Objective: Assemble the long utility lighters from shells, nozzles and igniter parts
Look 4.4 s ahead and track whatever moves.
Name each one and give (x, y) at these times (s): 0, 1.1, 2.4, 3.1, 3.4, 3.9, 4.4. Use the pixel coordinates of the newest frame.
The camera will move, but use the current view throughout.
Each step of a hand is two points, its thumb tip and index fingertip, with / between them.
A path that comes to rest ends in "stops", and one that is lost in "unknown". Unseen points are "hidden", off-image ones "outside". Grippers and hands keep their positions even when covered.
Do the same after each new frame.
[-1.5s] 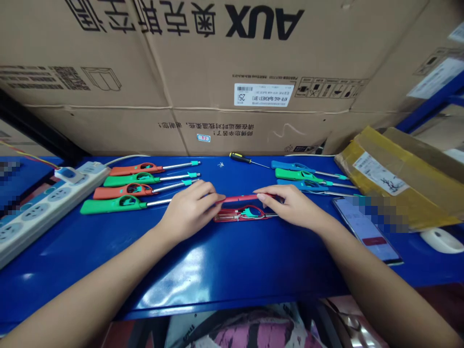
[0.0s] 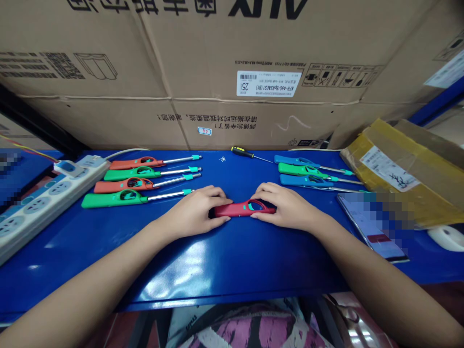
red lighter shell cover: (243, 208) (242, 208) (242, 206) (241, 206) (241, 206) (240, 205) (240, 198)
left hand: (226, 217)/(235, 206) (229, 217)/(235, 206) (230, 215)/(236, 206) (231, 217)/(235, 205) (229, 216)/(233, 206) (228, 216)/(234, 204) (235, 207)/(236, 198)
right hand: (255, 215)/(251, 205) (252, 215)/(250, 205) (255, 212)/(249, 206) (259, 212)/(258, 211) (257, 209)/(256, 211) (257, 208)/(256, 209) (258, 203)/(250, 199)

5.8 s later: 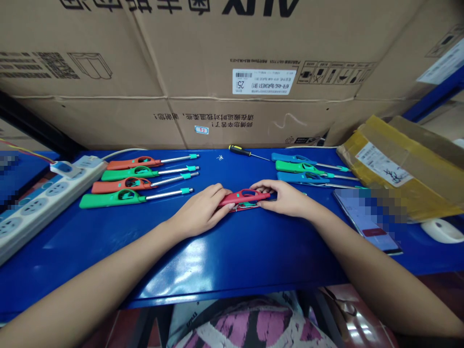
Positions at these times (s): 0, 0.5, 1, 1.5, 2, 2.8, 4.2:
red lighter shell cover: (241, 196) (248, 206) (247, 205) (241, 188) (236, 197) (236, 201) (238, 203)
left hand: (234, 205)/(234, 198) (236, 215)/(239, 212) (235, 216)/(236, 214) (230, 206)/(236, 204) (234, 207)/(232, 197) (231, 211)/(232, 202) (232, 214)/(233, 203)
right hand: (259, 204)/(249, 190) (258, 203)/(250, 191) (256, 203)/(249, 193) (260, 190)/(253, 185) (258, 200)/(254, 194) (260, 204)/(260, 203) (262, 204)/(261, 204)

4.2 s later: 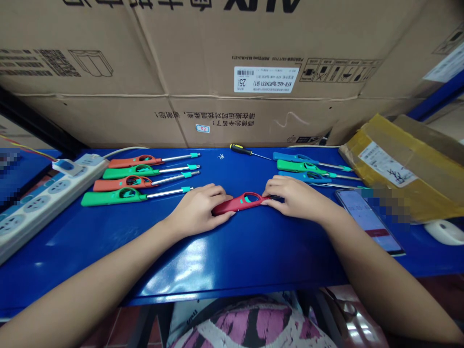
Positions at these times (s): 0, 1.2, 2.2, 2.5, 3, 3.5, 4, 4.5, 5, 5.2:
red lighter shell cover: (239, 202) (240, 204) (231, 190) stops
left hand: (233, 213)/(233, 202) (232, 216)/(232, 205) (227, 198)/(226, 189) (232, 206)/(240, 192) (240, 218)/(252, 208) (238, 215)/(248, 206) (236, 210)/(248, 205) stops
right hand: (263, 203)/(262, 203) (263, 204)/(265, 203) (263, 199)/(261, 198) (261, 203)/(261, 207) (260, 201)/(260, 207) (264, 209)/(257, 206) (259, 208)/(257, 211) (258, 208)/(256, 211) stops

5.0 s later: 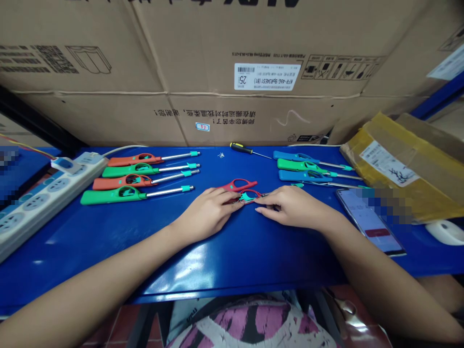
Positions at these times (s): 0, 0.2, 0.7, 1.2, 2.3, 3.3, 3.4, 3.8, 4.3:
red lighter shell cover: (231, 187) (231, 187) (231, 187) (231, 187) (231, 191) (238, 197) stops
left hand: (236, 210)/(247, 204) (236, 210)/(247, 204) (235, 210)/(246, 204) (234, 211)/(247, 205) (220, 198)/(221, 187) (233, 202)/(236, 193) (233, 211)/(237, 197) (229, 209)/(235, 199) (228, 210)/(232, 200)
right hand: (259, 211)/(255, 210) (258, 211)/(254, 208) (260, 209)/(256, 208) (262, 206)/(256, 207) (267, 192)/(264, 196) (251, 204)/(245, 189) (250, 206)/(244, 191) (248, 205)/(244, 193) (250, 207)/(244, 195)

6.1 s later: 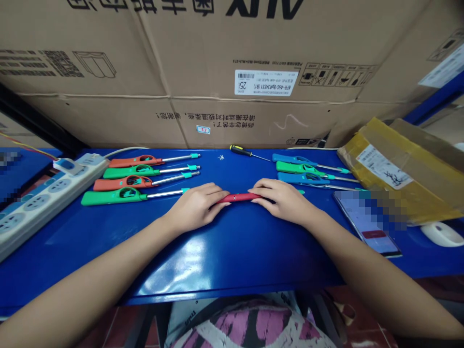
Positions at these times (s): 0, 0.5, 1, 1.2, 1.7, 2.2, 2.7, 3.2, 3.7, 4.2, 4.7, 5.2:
black and yellow screwdriver: (246, 152) (246, 152) (246, 152) (246, 152) (246, 152) (246, 152) (246, 152) (246, 152) (246, 152) (242, 148) (275, 168) (280, 174)
small silver screw: hidden hidden hidden hidden hidden hidden hidden hidden hidden hidden (219, 156) (228, 200)
left hand: (230, 204)/(234, 197) (232, 193)/(233, 188) (234, 212)/(245, 202) (235, 212)/(245, 201) (230, 203)/(234, 194) (230, 198)/(232, 193) (235, 205)/(241, 199) (235, 204)/(237, 195) (234, 208)/(240, 199) (230, 201)/(235, 193) (219, 156)/(218, 153) (228, 192)/(226, 197)
right hand: (252, 201)/(246, 197) (248, 207)/(240, 192) (247, 210)/(239, 198) (246, 209)/(240, 200) (254, 204)/(247, 201) (254, 204)/(251, 195) (246, 207)/(241, 203) (249, 209)/(247, 198) (248, 188)/(247, 188) (244, 151)/(243, 149) (268, 164)/(272, 165) (288, 153)/(280, 168)

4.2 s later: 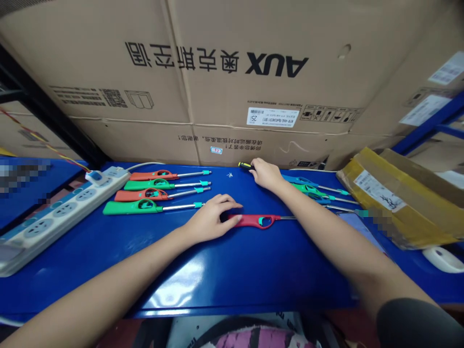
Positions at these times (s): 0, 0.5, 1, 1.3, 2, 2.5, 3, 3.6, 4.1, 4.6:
red lighter body with nozzle: (252, 222) (253, 223) (253, 223) (253, 223) (253, 223) (253, 223) (253, 223) (253, 223) (253, 223) (257, 231)
black and yellow screwdriver: (251, 168) (284, 188) (288, 193) (285, 198) (279, 202) (279, 203) (279, 202) (275, 204) (278, 202) (267, 211)
small silver screw: hidden (229, 174) (239, 215) (241, 224) (243, 229) (243, 229) (243, 230) (242, 226) stops
left hand: (240, 216)/(245, 209) (229, 174)/(228, 171) (240, 208)/(237, 212) (242, 222)/(239, 227) (243, 227)/(241, 232) (243, 228)/(241, 232) (242, 229)/(242, 233) (240, 229)/(241, 231) (241, 230)/(241, 221) (243, 237)/(246, 224)
right hand: (252, 171)/(251, 168) (277, 185)/(280, 185) (294, 175)/(287, 188) (294, 180)/(283, 195) (290, 188)/(280, 200) (288, 188)/(280, 201) (287, 189)/(280, 202) (273, 198)/(270, 207) (279, 191)/(275, 201) (265, 200)/(263, 211)

